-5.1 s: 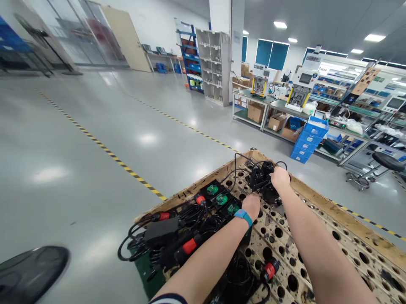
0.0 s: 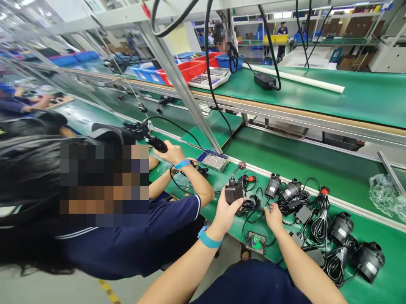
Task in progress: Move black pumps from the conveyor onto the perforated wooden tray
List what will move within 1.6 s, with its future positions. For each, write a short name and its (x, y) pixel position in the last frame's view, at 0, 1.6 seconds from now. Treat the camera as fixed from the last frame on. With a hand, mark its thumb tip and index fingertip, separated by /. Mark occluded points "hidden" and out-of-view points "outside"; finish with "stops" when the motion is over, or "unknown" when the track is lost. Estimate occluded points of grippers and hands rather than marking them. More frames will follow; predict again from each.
black pump: (251, 203) (259, 181)
black power adapter with coiled cable and red connector: (233, 193) (281, 244)
left hand: (243, 198)/(237, 188) (262, 182)/(259, 186)
right hand: (265, 206)/(270, 203) (282, 247)/(279, 243)

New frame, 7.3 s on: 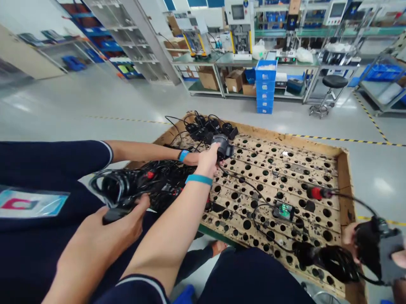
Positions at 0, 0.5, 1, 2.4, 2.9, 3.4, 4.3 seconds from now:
black pump: hidden (226, 147) (219, 147) (244, 150) (234, 145) (227, 146) (227, 145)
black power adapter with coiled cable and red connector: hidden hidden (309, 219) hidden hidden hidden (292, 221)

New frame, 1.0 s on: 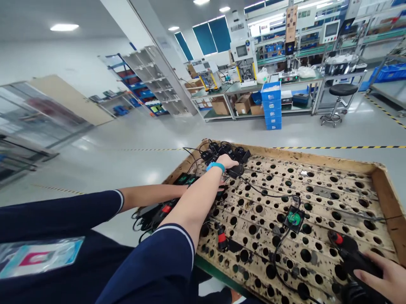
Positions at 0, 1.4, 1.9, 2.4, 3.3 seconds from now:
black pump: (235, 169) (260, 170) (249, 165) (242, 166) (242, 166)
black power adapter with coiled cable and red connector: (358, 266) hidden hidden hidden (333, 266)
left hand: (239, 164)/(231, 164) (232, 169)/(232, 168) (222, 170)/(222, 168) (224, 172)/(226, 170) (305, 220)/(285, 198)
right hand: (355, 267)/(354, 258) (241, 171)/(245, 161) (234, 167)/(232, 157) (233, 166)/(226, 159) (312, 218)/(316, 216)

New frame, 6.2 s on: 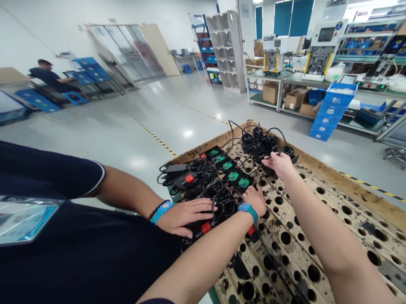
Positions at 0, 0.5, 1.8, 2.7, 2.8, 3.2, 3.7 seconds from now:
left hand: (260, 199)/(258, 185) (264, 197)/(259, 181) (269, 148)/(269, 148) (278, 156)/(278, 158) (277, 158)/(276, 159) (269, 173)/(270, 166) unknown
right hand: (270, 151)/(271, 153) (278, 146)/(280, 144) (276, 175)/(284, 159) (272, 176)/(287, 159) (276, 180)/(291, 163) (278, 183)/(288, 165) (272, 170)/(277, 153)

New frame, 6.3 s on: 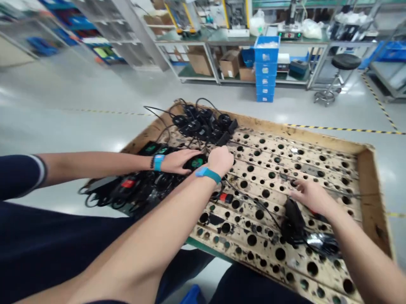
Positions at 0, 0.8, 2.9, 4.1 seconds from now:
black power adapter with coiled cable and red connector: (297, 220) (297, 215) (218, 229) (212, 220)
left hand: (243, 157)/(240, 157) (299, 223)/(291, 213) (220, 240)/(215, 222) (210, 287)/(192, 270)
right hand: (291, 192)/(293, 185) (306, 226)/(313, 215) (232, 189)/(239, 187) (229, 253)/(231, 243)

